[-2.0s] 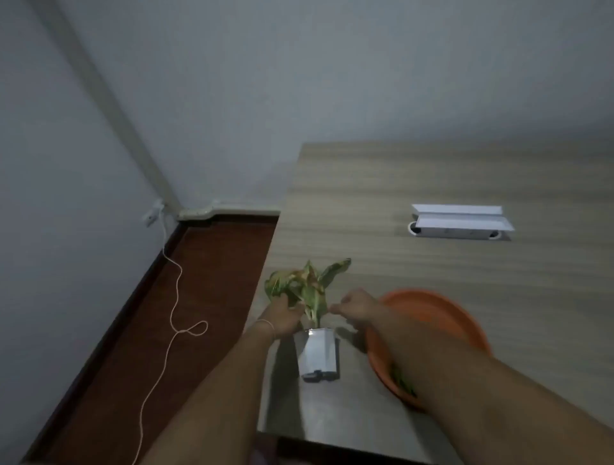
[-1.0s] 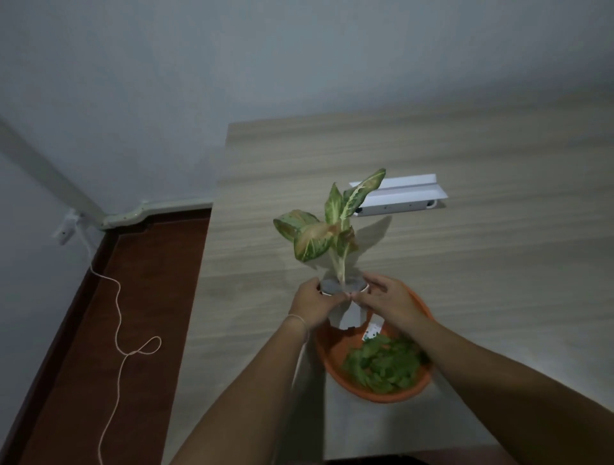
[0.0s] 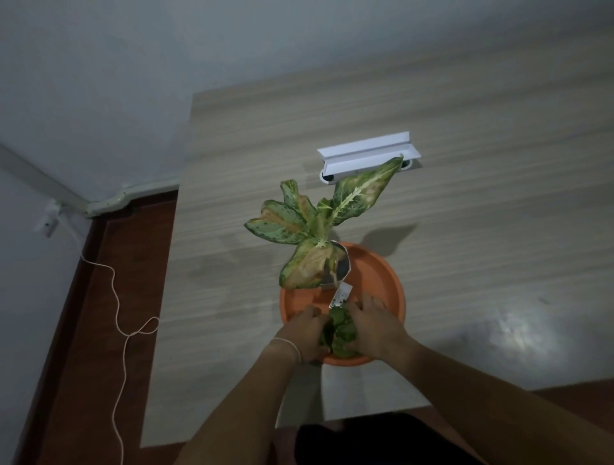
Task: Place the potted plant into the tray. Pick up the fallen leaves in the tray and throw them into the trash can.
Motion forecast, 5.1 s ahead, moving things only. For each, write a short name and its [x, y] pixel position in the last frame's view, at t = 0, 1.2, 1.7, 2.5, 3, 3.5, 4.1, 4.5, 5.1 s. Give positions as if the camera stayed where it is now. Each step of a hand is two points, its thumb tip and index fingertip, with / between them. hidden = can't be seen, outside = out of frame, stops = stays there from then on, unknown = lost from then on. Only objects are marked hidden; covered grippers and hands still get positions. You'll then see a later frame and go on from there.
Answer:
bunch of green leaves: hidden [317, 329] [305, 327] outside outside outside outside stops
bunch of green leaves: [343, 331] [365, 309] [340, 314] outside outside outside outside outside outside
left hand: [327, 349]/[329, 321] [321, 331]/[323, 325] [301, 338]/[301, 333] outside outside outside outside outside outside
right hand: [344, 346]/[346, 304] [361, 311]/[365, 308] [335, 320]/[334, 315] outside outside outside outside outside outside

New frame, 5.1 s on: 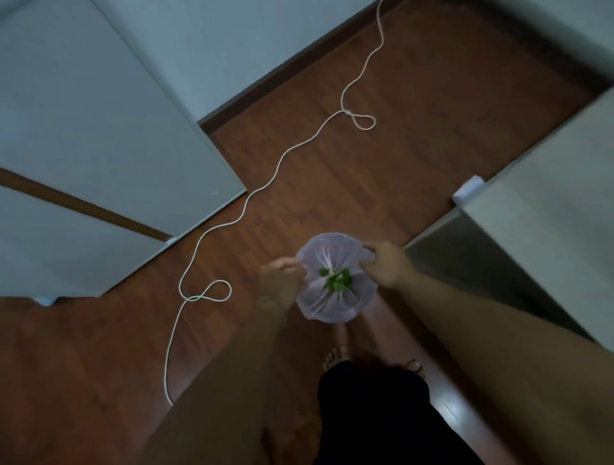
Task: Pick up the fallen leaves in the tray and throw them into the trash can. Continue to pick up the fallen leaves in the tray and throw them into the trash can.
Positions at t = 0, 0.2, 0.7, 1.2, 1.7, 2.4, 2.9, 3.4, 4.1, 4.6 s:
small bunch of green leaves: hidden hidden hidden hidden hidden outside outside outside [317, 269] [325, 282]
small bunch of green leaves: hidden hidden outside outside outside outside outside outside [353, 273] [340, 282]
left hand: [309, 273]/[306, 267] [320, 248]/[320, 243] [595, 198]/[593, 183] outside outside outside outside outside [312, 276]/[313, 279] [321, 285]/[321, 288]
right hand: [362, 262]/[358, 248] [390, 233]/[389, 218] outside outside outside outside outside outside [346, 270]/[349, 275] [339, 276]/[341, 282]

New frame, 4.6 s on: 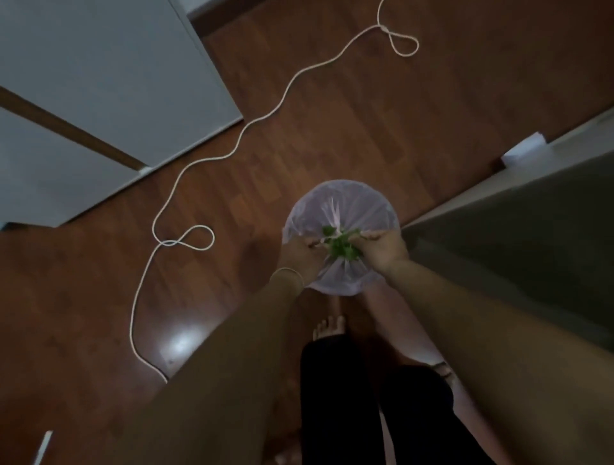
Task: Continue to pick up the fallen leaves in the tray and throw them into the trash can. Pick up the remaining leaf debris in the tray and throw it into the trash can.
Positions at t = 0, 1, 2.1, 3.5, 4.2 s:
small bunch of green leaves: [331, 243] [345, 247] hidden hidden hidden
left hand: [325, 247]/[324, 250] [312, 243]/[313, 252] unknown
right hand: [351, 237]/[353, 246] [379, 216]/[385, 211] unknown

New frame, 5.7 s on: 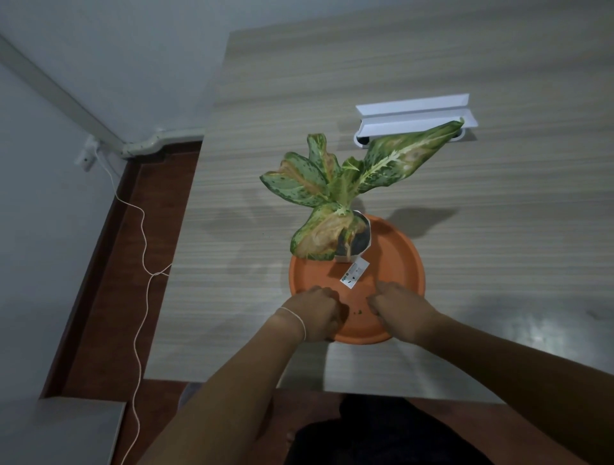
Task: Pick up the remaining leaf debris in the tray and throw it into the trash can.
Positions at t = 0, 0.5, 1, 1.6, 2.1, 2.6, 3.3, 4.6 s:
green leaf scraps: hidden hidden hidden [309, 310] [214, 376] outside [167, 451] [195, 429]
green leaf scraps: hidden hidden hidden [384, 296] [323, 302] [162, 413] [195, 420] [204, 414]
left hand: [337, 323]/[332, 321] [340, 318]/[342, 304] [351, 322]/[354, 319] [318, 311]/[316, 304] [225, 374]/[222, 368] outside [165, 442]/[176, 443] [200, 442]/[195, 452]
right hand: [383, 310]/[379, 312] [381, 305]/[375, 302] [376, 310]/[375, 313] [379, 292]/[375, 286] [314, 299]/[316, 291] [162, 409]/[149, 411] [188, 423]/[190, 421] [210, 417]/[212, 410]

